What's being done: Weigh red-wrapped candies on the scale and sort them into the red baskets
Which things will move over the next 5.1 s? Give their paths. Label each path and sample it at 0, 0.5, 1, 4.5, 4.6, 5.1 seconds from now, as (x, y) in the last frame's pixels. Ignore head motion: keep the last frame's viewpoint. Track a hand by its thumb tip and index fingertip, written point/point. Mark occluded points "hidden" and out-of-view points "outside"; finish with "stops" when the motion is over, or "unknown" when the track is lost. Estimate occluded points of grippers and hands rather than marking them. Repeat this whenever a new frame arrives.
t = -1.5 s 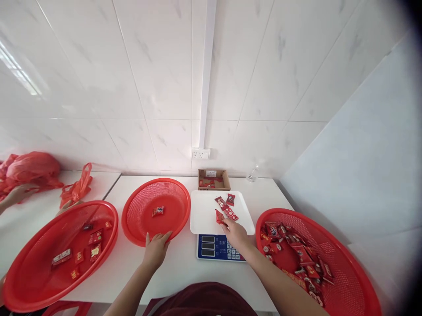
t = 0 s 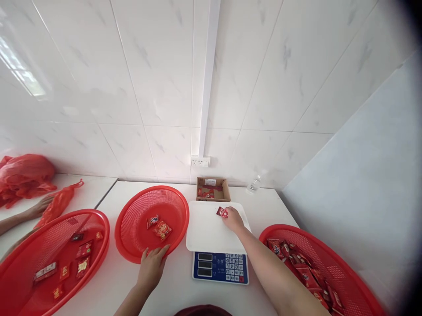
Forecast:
red candy packet with white dots: (224, 213) (210, 240) (209, 274) (143, 234) stops
small dark red square candy packet: (219, 229) (205, 249) (197, 263) (175, 213) stops
small dark red and white candy packet: (220, 211) (205, 234) (207, 263) (159, 239) stops
red candy packet with white dots: hidden hidden hidden (272, 253) (251, 251) (226, 246)
red candy packet with white circle: hidden hidden hidden hidden (261, 270) (247, 268)
left hand: (162, 255)/(170, 246) (202, 256)/(200, 241) (209, 271)/(205, 262) (194, 249)/(191, 245) (212, 258)/(210, 253) (218, 238)/(216, 242)
right hand: (226, 216)/(224, 213) (205, 243)/(206, 239) (205, 278)/(207, 274) (274, 256)/(271, 251) (255, 255)/(253, 251) unknown

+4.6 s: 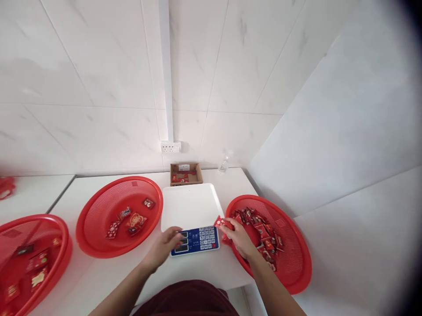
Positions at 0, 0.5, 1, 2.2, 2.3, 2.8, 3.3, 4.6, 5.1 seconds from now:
red candy packet with white dots: (220, 222) (198, 222) (186, 209) (188, 205) stops
red candy packet with white circle: (226, 235) (215, 236) (203, 237) (198, 214) (197, 214) (190, 215) stops
red Oreo packet: hidden hidden hidden hidden hidden hidden hidden (244, 220) (205, 240)
left hand: (183, 235)/(182, 232) (189, 217)/(188, 221) (186, 213)/(181, 212) (183, 241)/(181, 239) (183, 241)/(181, 240) (164, 247)/(164, 246) (174, 244)/(172, 244) (193, 242)/(193, 242) (188, 234)/(190, 236)

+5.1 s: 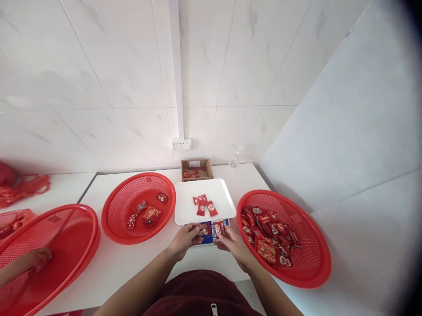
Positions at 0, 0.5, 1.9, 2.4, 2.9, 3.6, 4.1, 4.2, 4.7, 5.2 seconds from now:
dark red candy packet with white picture: (203, 231) (190, 212) stops
red Oreo packet: (218, 231) (218, 236) (189, 239) (188, 241) (187, 241) (187, 242) (185, 244) stops
red candy packet with yellow lettering: hidden hidden hidden hidden hidden hidden hidden hidden (270, 224) (236, 202)
red and orange candy packet: hidden hidden hidden hidden hidden hidden hidden hidden (277, 241) (247, 219)
left hand: (202, 225)/(203, 227) (204, 227)/(207, 230) (193, 230)/(192, 229) (192, 232)/(191, 232) (192, 233)/(191, 232) (193, 235)/(191, 235) (189, 236)/(188, 236) (190, 236)/(188, 236) (189, 237)/(187, 237) (186, 237)/(185, 237)
right hand: (217, 234)/(215, 229) (216, 239)/(212, 232) (270, 220)/(270, 220) unknown

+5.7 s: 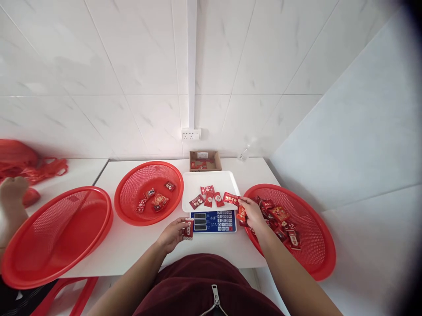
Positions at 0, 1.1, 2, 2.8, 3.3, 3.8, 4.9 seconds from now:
dark red candy packet with white picture: (196, 202) (196, 202) (196, 202) (196, 202) (194, 197) (190, 224) (178, 246)
red Oreo packet: (189, 228) (193, 191) stops
red candy packet with yellow lettering: (231, 198) (214, 241) (198, 210) (203, 199) stops
red and orange candy packet: (242, 214) (234, 255) (269, 241) (263, 237) hidden hidden hidden
left hand: (191, 222)/(190, 219) (220, 246)/(218, 247) (203, 210)/(199, 201) (189, 220)/(190, 217) (196, 204)/(199, 197) (189, 225)/(187, 222) (178, 247)/(180, 236)
right hand: (236, 199)/(239, 198) (216, 238)/(215, 237) (268, 230)/(269, 228) (263, 226)/(264, 226) (267, 230)/(266, 230) (264, 228)/(261, 228) (209, 212)/(207, 202)

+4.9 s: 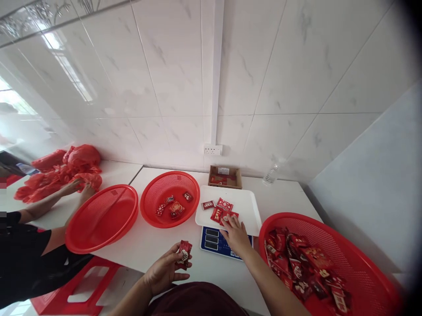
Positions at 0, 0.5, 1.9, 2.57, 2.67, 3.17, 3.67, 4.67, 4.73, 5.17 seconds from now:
red plastic basket: (170, 199) (170, 199) (170, 199) (170, 199) (170, 199) (170, 199) (153, 216) (95, 189) stops
red plastic basket: (102, 219) (102, 219) (102, 219) (102, 219) (102, 219) (100, 218) (120, 185) (161, 181) (163, 182) (164, 183)
dark red candy packet with white picture: (184, 254) (162, 233) (185, 240) (208, 242) (208, 242) (208, 243) (211, 254) (207, 253) (207, 252) (213, 238)
left hand: (183, 253)/(187, 244) (167, 232)/(172, 230) (187, 244)/(187, 243) (159, 215)/(159, 224) (154, 216)/(152, 229) (145, 205)/(135, 203) (139, 198)/(142, 188) (133, 197)/(149, 197) (134, 196)/(149, 196) (168, 216)/(170, 208)
right hand: (221, 229)/(221, 219) (201, 216)/(202, 206) (192, 237)/(195, 239) (208, 229)/(212, 236) (208, 229)/(213, 237) (207, 230)/(212, 237) (212, 239)/(217, 246) (208, 237)/(211, 243) (209, 236)/(212, 241) (213, 218)/(220, 210)

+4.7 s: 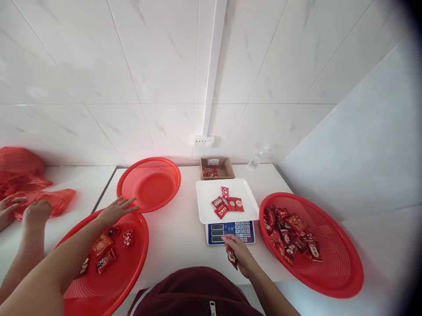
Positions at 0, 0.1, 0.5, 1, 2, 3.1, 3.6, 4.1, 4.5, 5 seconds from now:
red plastic basket: (149, 184) (152, 185) (157, 188) (166, 203) stops
red candy packet with white dots: (225, 191) (225, 191) (225, 191) (225, 191) (225, 191) (225, 191) (222, 188) (206, 193) (155, 203) (155, 203)
red candy packet with white circle: (231, 204) (231, 204) (231, 204) (231, 204) (207, 192) (151, 205) stops
dark red candy packet with white picture: (232, 257) (231, 256) (230, 239) (229, 224) (220, 217) hidden (223, 209) (217, 210) (199, 233) (225, 211)
red Oreo packet: (217, 202) (217, 202) (217, 202) (217, 202) hidden (219, 205) (167, 211) stops
red candy packet with yellow lettering: (222, 211) (222, 211) (220, 211) (226, 206) (159, 198) stops
left hand: (116, 212)/(138, 207) (118, 211)/(137, 206) (171, 225)/(170, 215) (167, 240)/(166, 235) (168, 236)/(166, 236) (168, 237)/(166, 236) (168, 237)/(166, 235) (167, 237)/(167, 235) (194, 245)/(194, 234) (208, 229)/(201, 212)
right hand: (222, 236)/(224, 241) (222, 235)/(224, 238) (217, 214)/(222, 204) (223, 207)/(223, 210) (212, 198)/(210, 191) (224, 208)/(218, 205) (217, 193)/(217, 186) (208, 194)/(207, 190) (199, 219)/(198, 217) (231, 213)/(230, 205)

